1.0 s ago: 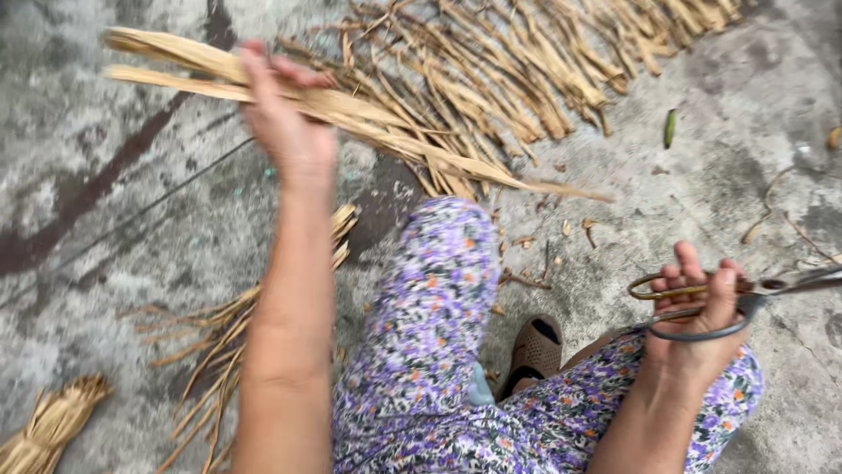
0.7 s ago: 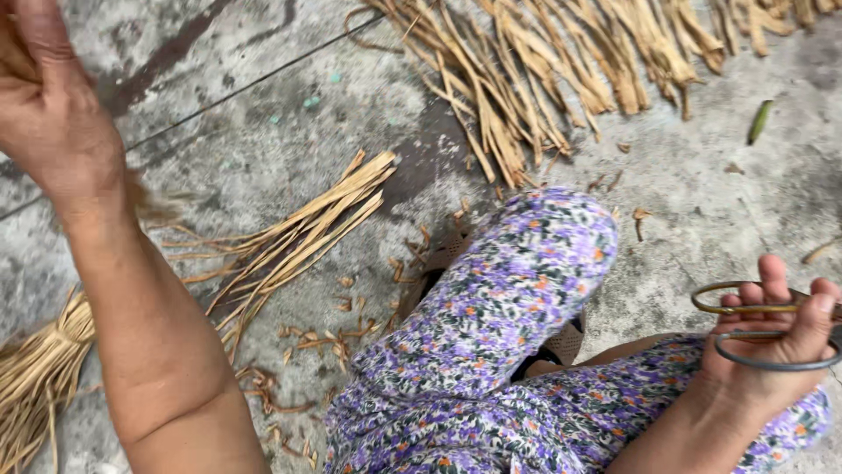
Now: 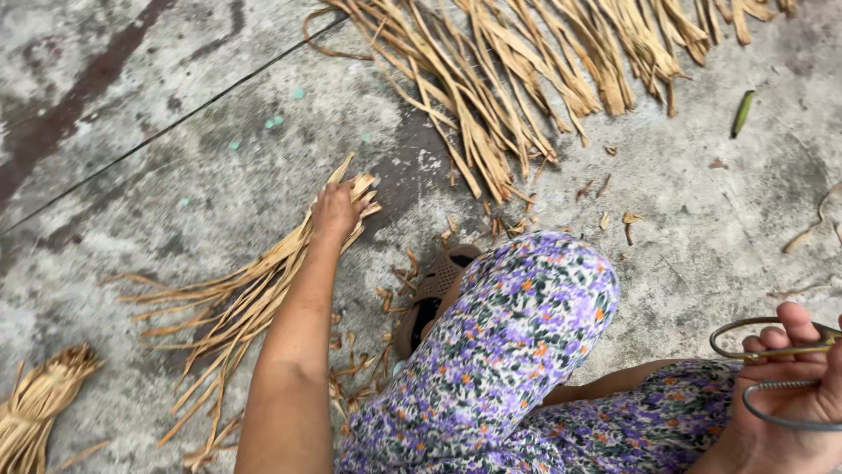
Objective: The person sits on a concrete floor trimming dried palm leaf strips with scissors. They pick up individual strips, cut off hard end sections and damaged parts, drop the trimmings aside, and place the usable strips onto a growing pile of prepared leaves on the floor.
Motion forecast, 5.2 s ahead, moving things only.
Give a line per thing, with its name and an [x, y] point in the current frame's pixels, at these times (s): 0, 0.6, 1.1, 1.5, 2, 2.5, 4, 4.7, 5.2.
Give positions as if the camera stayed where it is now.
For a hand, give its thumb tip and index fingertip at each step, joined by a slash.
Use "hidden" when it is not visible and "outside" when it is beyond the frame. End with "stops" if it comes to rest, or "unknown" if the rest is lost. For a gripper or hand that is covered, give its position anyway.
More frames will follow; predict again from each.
large metal scissors: [796, 362] [819, 387] [837, 395] outside [833, 321] outside outside outside outside
bunch of pale dried leaf strips: [283, 270] [299, 249] [299, 249] hidden hidden hidden hidden hidden hidden
bunch of brown dried leaf strips: [441, 86] [441, 86] [427, 92] [481, 46] [816, 104] [785, 358] [710, 305] [544, 138] [537, 143]
left hand: [374, 201]/[355, 179] [457, 124]/[477, 97] [456, 130]/[469, 121] [488, 48]/[484, 49] [803, 112]/[792, 96] [714, 347]/[689, 355] [698, 313]/[688, 303] [569, 88]/[583, 67] [571, 93]/[577, 51]
right hand: outside/[805, 339] outside/[835, 386] [841, 402]/[828, 383] [803, 346]/[795, 330] [780, 305]/[801, 277] [804, 299]/[832, 264] [811, 327]/outside outside outside

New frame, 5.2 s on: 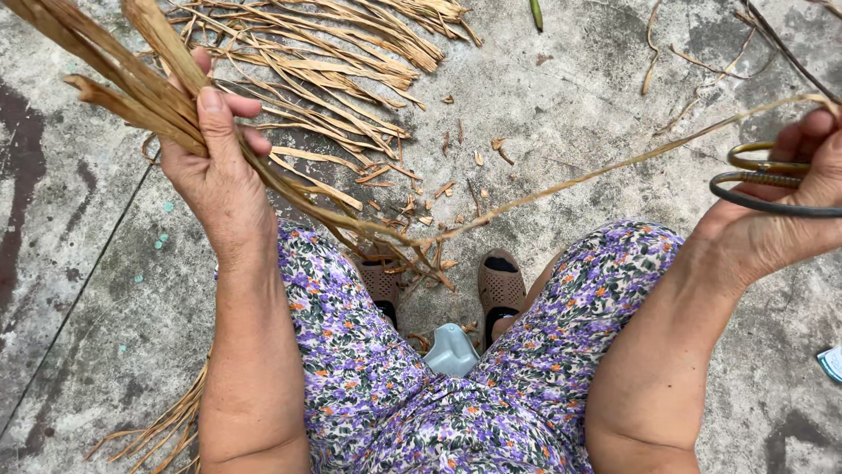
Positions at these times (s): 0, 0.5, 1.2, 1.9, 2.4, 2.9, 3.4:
large metal scissors: [783, 182] [725, 161] [640, 129] [570, 126] [499, 175] [480, 170] [479, 168]
bunch of brown dried leaf strips: [217, 138] [246, 129] [397, 168] [444, 185] [402, 154] stops
single thin dried leaf strip: [618, 165] [757, 101] [624, 74] stops
left hand: [207, 91]/[204, 59] [263, 91]/[264, 73] [425, 166]/[432, 151] [471, 189]/[488, 178] [430, 151]/[437, 133] [439, 155]/[446, 137] [435, 146]/[442, 134]
right hand: outside/[833, 133] outside [606, 112]/[626, 89] [505, 162]/[519, 108] [458, 206]/[479, 126] [438, 212]/[473, 136] [444, 201]/[456, 159]

